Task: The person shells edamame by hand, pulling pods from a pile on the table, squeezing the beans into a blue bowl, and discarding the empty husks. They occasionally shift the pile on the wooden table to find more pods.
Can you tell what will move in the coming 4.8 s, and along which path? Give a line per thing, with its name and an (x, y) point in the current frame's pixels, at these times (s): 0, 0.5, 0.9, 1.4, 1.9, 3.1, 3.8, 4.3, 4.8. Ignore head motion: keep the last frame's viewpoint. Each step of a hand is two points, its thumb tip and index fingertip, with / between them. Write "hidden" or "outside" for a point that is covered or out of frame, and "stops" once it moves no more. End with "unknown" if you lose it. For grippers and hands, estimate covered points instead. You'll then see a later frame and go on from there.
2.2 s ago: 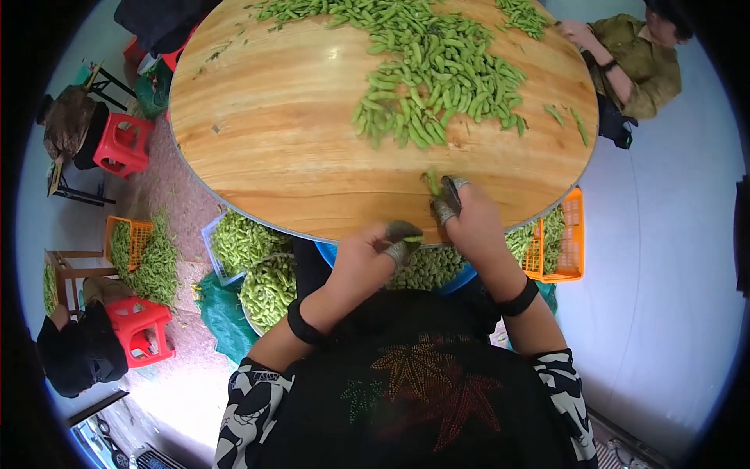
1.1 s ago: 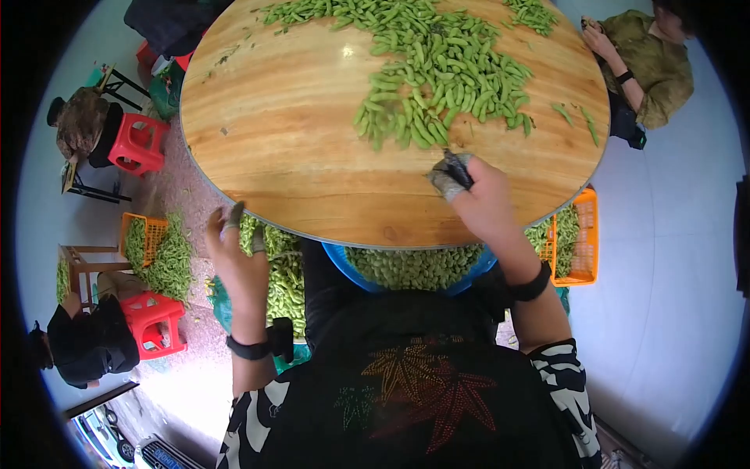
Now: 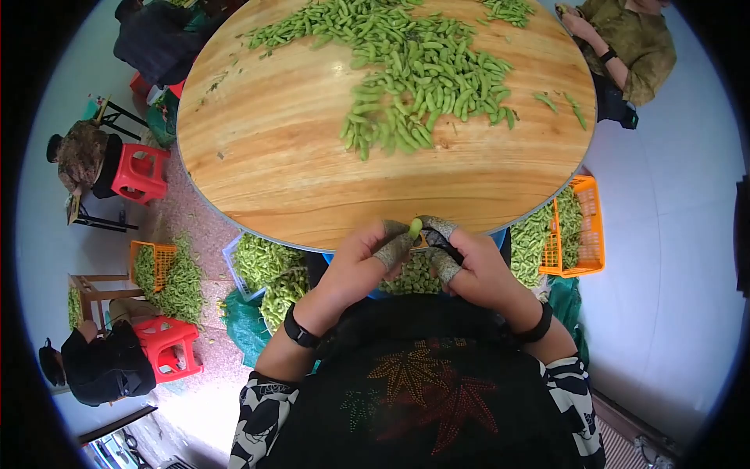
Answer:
green edamame pod: (415, 227) (414, 237) (414, 236) (410, 241) (393, 247) hidden hidden hidden hidden
green edamame pod: hidden hidden hidden hidden hidden hidden (383, 196) (402, 229) (402, 232)
green edamame pod: hidden hidden hidden hidden hidden (411, 150) (417, 178) stops
left hand: (406, 245)/(414, 241) (401, 254)/(406, 246) (402, 249)/(400, 233) (402, 265)/(410, 264) (379, 266)/(384, 267) (303, 228)/(297, 229) (381, 210)/(387, 210) (401, 252)/(400, 246) (396, 243)/(393, 239)
right hand: (436, 269)/(426, 228) (427, 254)/(407, 232) (429, 256)/(412, 237) (436, 261)/(417, 246) (428, 274)/(436, 259) (415, 160)/(431, 150) (425, 217)/(421, 194) (423, 260)/(408, 244) (415, 252)/(400, 239)

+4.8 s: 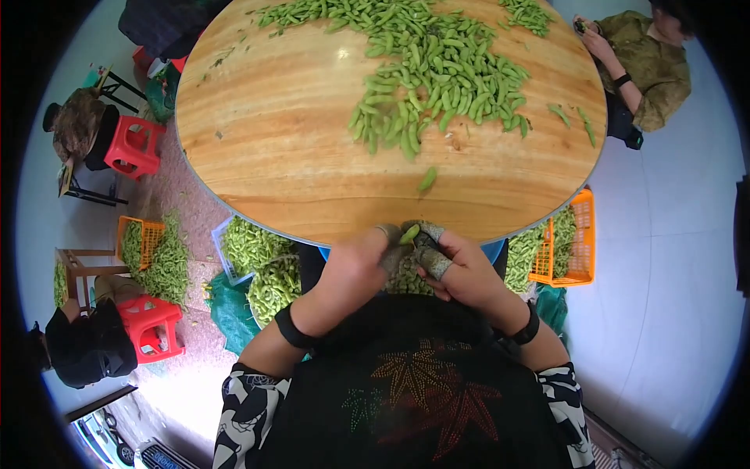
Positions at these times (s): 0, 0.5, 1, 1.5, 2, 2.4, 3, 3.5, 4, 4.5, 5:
green edamame pod: (409, 234) (421, 263) (413, 261) hidden hidden hidden hidden hidden hidden hidden hidden
green edamame pod: (428, 179) (428, 179) (428, 179) (421, 205) (415, 231) (415, 239) (418, 255) (418, 274) (402, 264) (403, 260) (357, 247)
left hand: (402, 245)/(398, 240) (406, 268)/(401, 271) (391, 273)/(397, 266) (251, 239)/(238, 238) (409, 251)/(417, 246) (403, 254)/(406, 241) (413, 267)/(411, 256) (412, 291)/(421, 287) (393, 272)/(397, 279) (401, 267)/(407, 276) (349, 260)/(360, 252)
right hand: (422, 256)/(407, 241) (431, 262)/(435, 233) (418, 288)/(422, 274) (422, 176)/(441, 170) (436, 249)/(434, 226) (427, 261)/(418, 224) (433, 273)/(415, 251) (425, 276)/(424, 258) (417, 289)/(420, 264) (412, 280)/(425, 264) (430, 249)/(436, 234)

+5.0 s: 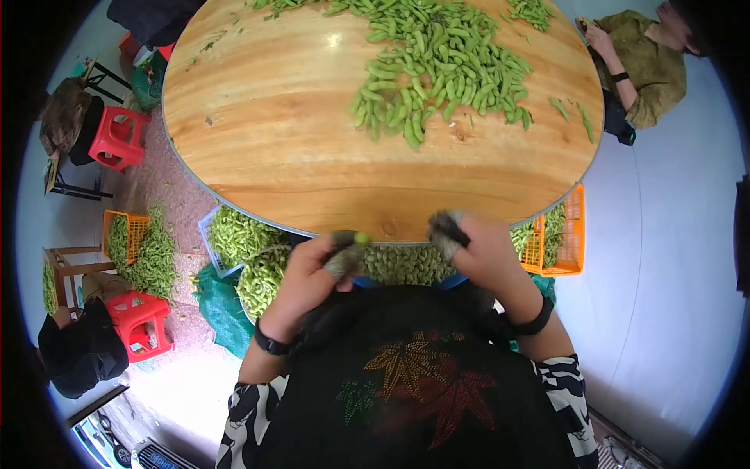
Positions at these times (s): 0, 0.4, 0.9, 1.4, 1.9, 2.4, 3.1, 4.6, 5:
green edamame pod: hidden hidden (400, 154) (418, 203) (421, 231) (418, 230) (406, 270) hidden hidden
green edamame pod: hidden hidden hidden (420, 129) (420, 129) (420, 129) (420, 129) (422, 226) (410, 220)
left hand: (353, 252)/(364, 244) (235, 227)/(216, 204) (378, 173)/(386, 147) (410, 223)/(414, 213) (415, 244)/(417, 240) (415, 251)/(415, 256) (387, 279)/(390, 273) (413, 246)/(418, 238) (407, 242)/(408, 228)
right hand: (437, 241)/(442, 225) (411, 149)/(426, 141) (414, 169)/(428, 153) (439, 231)/(428, 205) (440, 249)/(418, 222) (443, 257)/(423, 238) (432, 286)/(437, 271) (439, 238)/(439, 215) (436, 257)/(428, 232)

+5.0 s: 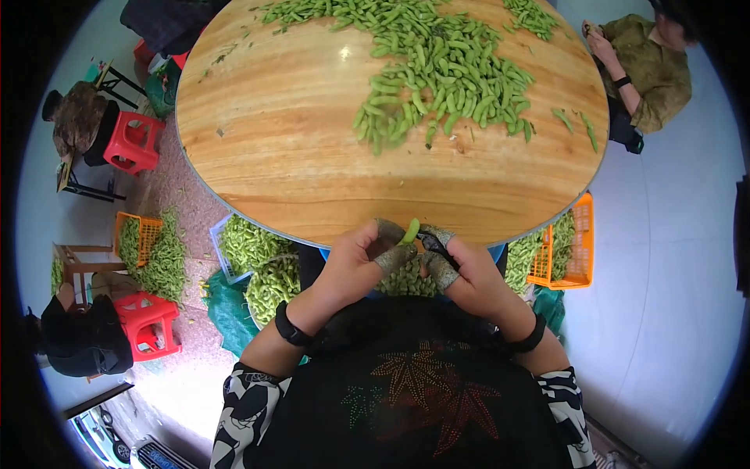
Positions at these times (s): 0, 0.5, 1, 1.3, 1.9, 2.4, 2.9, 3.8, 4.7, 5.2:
green edamame pod: (410, 232) (411, 247) (409, 252) (412, 289) (406, 272) (405, 288) (408, 287) (410, 313) (410, 314) (316, 260)
left hand: (404, 253)/(406, 240) (404, 264)/(406, 253) (404, 265)/(407, 268) (399, 280)/(405, 295) (397, 267)/(404, 282) (399, 288)/(404, 294) (385, 293)/(396, 287) (404, 292)/(405, 303) (404, 279)/(408, 303) (298, 258)/(300, 262)
right hand: (431, 268)/(424, 244) (430, 268)/(410, 246) (433, 269)/(418, 257) (417, 289)/(411, 276) (416, 285)/(412, 275) (416, 297)/(415, 286) (429, 295)/(432, 276) (412, 297)/(420, 273) (416, 290)/(411, 284) (439, 234)/(445, 218)

